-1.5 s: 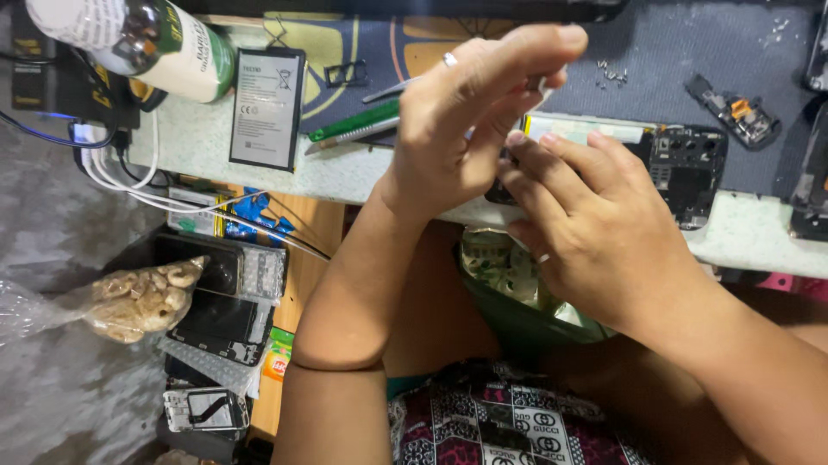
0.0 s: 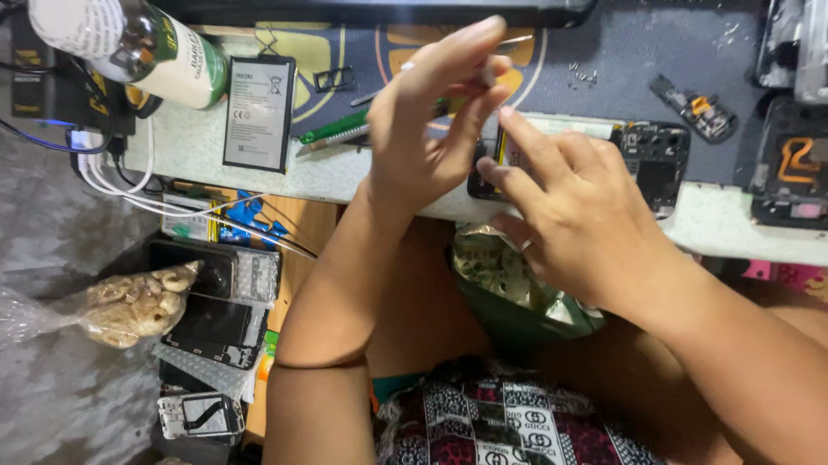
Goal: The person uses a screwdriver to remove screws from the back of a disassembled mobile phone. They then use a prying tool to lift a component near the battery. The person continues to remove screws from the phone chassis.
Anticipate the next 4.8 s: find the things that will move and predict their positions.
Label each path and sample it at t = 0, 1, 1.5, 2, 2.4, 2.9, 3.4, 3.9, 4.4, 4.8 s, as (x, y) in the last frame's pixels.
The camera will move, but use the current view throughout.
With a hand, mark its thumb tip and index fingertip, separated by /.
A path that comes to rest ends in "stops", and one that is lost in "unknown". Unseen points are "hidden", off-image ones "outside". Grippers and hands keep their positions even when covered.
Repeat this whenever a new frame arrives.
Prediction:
silver precision screwdriver with red cap: (488, 78) outside (584, 0) (577, 0) (551, 0) outside outside (548, 2) (454, 45) (459, 77)
left hand: (503, 82)/(478, 24) (574, 33)/outside (559, 43)/outside (583, 15)/outside (556, 3)/outside (576, 4)/outside (575, 9)/outside outside (477, 63)/outside (481, 90)/(444, 34)
right hand: (506, 221)/(492, 167) (512, 213)/(491, 162) (509, 216)/(493, 167) (517, 219)/(489, 169) (507, 219)/(489, 167) (506, 219)/(488, 169) (510, 222)/(486, 169) (503, 222)/(487, 165) (517, 189)/(493, 151) (531, 195)/(499, 154)

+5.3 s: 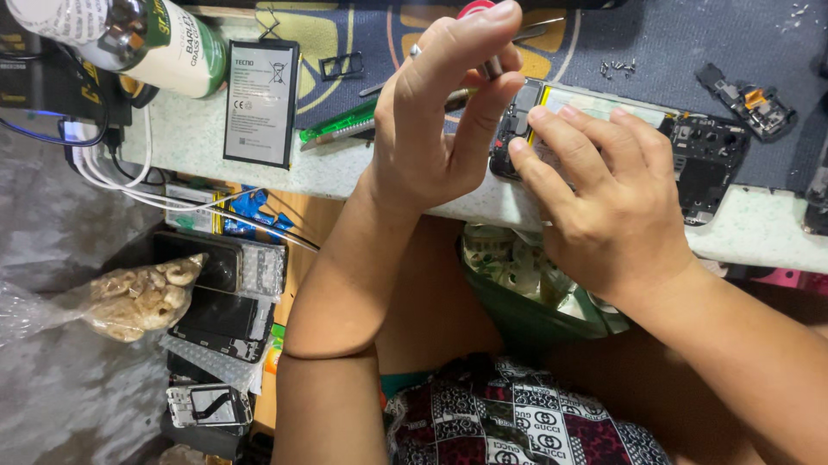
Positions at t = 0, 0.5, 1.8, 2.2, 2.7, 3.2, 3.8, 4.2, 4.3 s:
silver precision screwdriver with red cap: (493, 66) (502, 68) (534, 75) (517, 68) (527, 81) (528, 78) (526, 74) (529, 75) (526, 81)
left hand: (516, 73)/(496, 10) (528, 75)/(507, 19) (539, 84)/(539, 28) (535, 80)/(514, 25) (537, 85)/(531, 25) (538, 85)/(536, 24) (536, 86)/(537, 30) (539, 81)/(537, 26) (540, 80)/(542, 25)
right hand: (555, 188)/(520, 146) (553, 190)/(520, 144) (541, 182)/(522, 147) (546, 186)/(524, 145) (545, 186)/(520, 148) (537, 180)/(516, 142) (546, 183)/(521, 145) stops

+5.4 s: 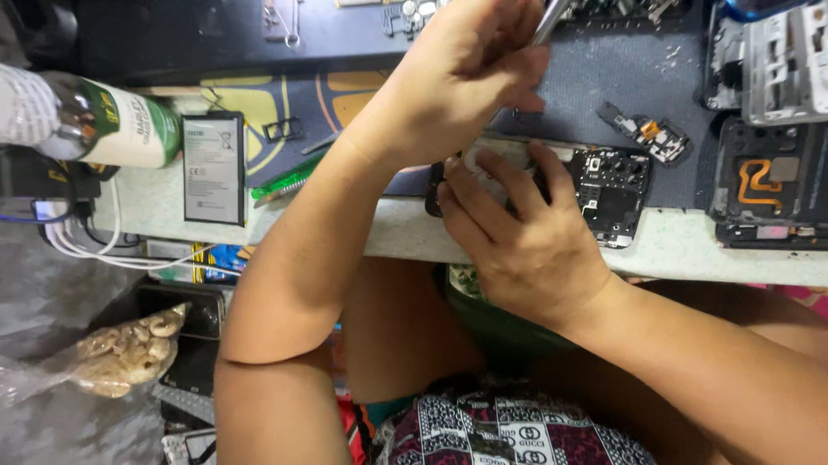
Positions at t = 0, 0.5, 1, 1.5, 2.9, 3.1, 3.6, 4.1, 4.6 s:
silver precision screwdriver with red cap: (549, 23) (501, 43) (464, 44) (486, 53) (404, 93) (358, 124) (343, 136) (346, 135) (350, 135)
left hand: (542, 62)/(530, 46) (496, 79)/(479, 52) (483, 64)/(456, 17) (501, 70)/(470, 6) (420, 100)/(383, 63) (380, 130)/(278, 59) (364, 140)/(283, 101) (366, 135)/(287, 101) (370, 133)/(293, 101)

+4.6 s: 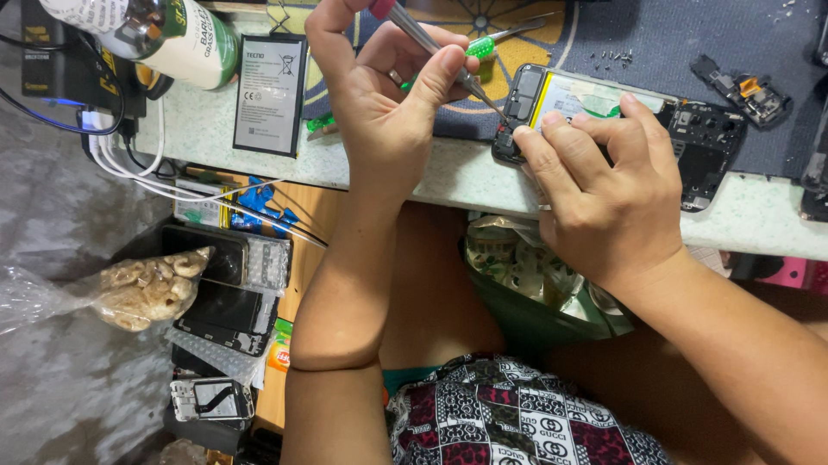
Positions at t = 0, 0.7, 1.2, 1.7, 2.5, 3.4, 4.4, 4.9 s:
silver precision screwdriver with red cap: (435, 50) (435, 50) (436, 50) (437, 47) (441, 48) (438, 50) (455, 66) (462, 70)
left hand: (455, 51)/(382, 0) (455, 52)/(385, 8) (457, 53)/(385, 6) (461, 58)/(387, 6) (469, 58)/(391, 5) (460, 57)/(386, 6) (476, 80)/(397, 19) (483, 90)/(404, 28)
right hand: (544, 170)/(526, 132) (537, 166)/(526, 133) (550, 174)/(510, 128) (549, 173)/(514, 126) (547, 170)/(514, 125) (551, 178)/(521, 136) (532, 138)/(545, 137) (534, 136)/(548, 137)

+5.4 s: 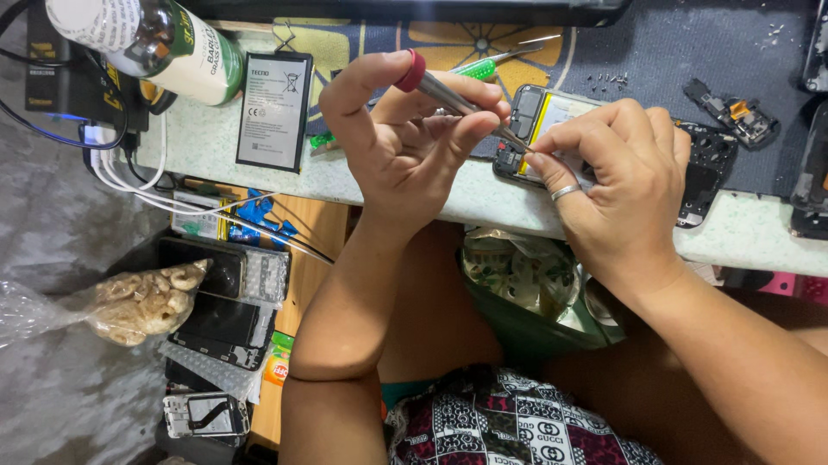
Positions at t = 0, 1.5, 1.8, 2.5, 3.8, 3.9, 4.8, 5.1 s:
silver precision screwdriver with red cap: (463, 106) (472, 112) (477, 117) (480, 119) (486, 106) (488, 108) (500, 102) (506, 101)
left hand: (482, 125)/(404, 65) (503, 140)/(413, 65) (509, 147)/(419, 72) (511, 140)/(418, 76) (509, 122)/(467, 67) (511, 121)/(468, 76) (510, 119)/(481, 66) (518, 115)/(503, 53)
right hand: (530, 158)/(546, 156) (535, 159)/(553, 156) (535, 161)/(553, 156) (538, 161)/(551, 151) (532, 168)/(531, 155) (531, 168)/(532, 154) (517, 191)/(525, 150) (517, 188)/(525, 147)

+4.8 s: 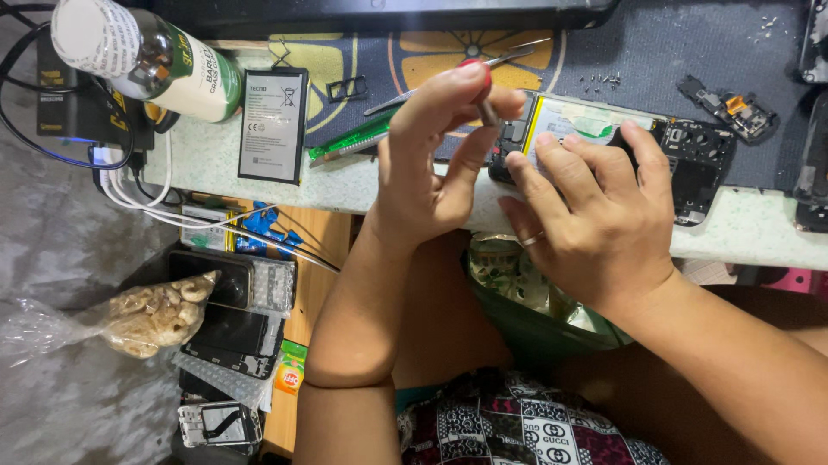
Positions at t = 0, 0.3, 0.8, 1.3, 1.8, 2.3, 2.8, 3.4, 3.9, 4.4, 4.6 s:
silver precision screwdriver with red cap: (488, 112) (494, 111) (497, 113) (509, 124) (511, 118) (496, 114) (507, 121) (502, 111) (501, 114) (505, 123) (475, 95)
left hand: (500, 128)/(466, 79) (507, 124)/(486, 67) (512, 125)/(490, 72) (513, 121)/(495, 67) (510, 124)/(502, 71) (515, 128)/(490, 68) (522, 132)/(494, 77) (513, 120)/(493, 68) (512, 123)/(498, 69) (511, 132)/(494, 84) (510, 97)/(482, 34)

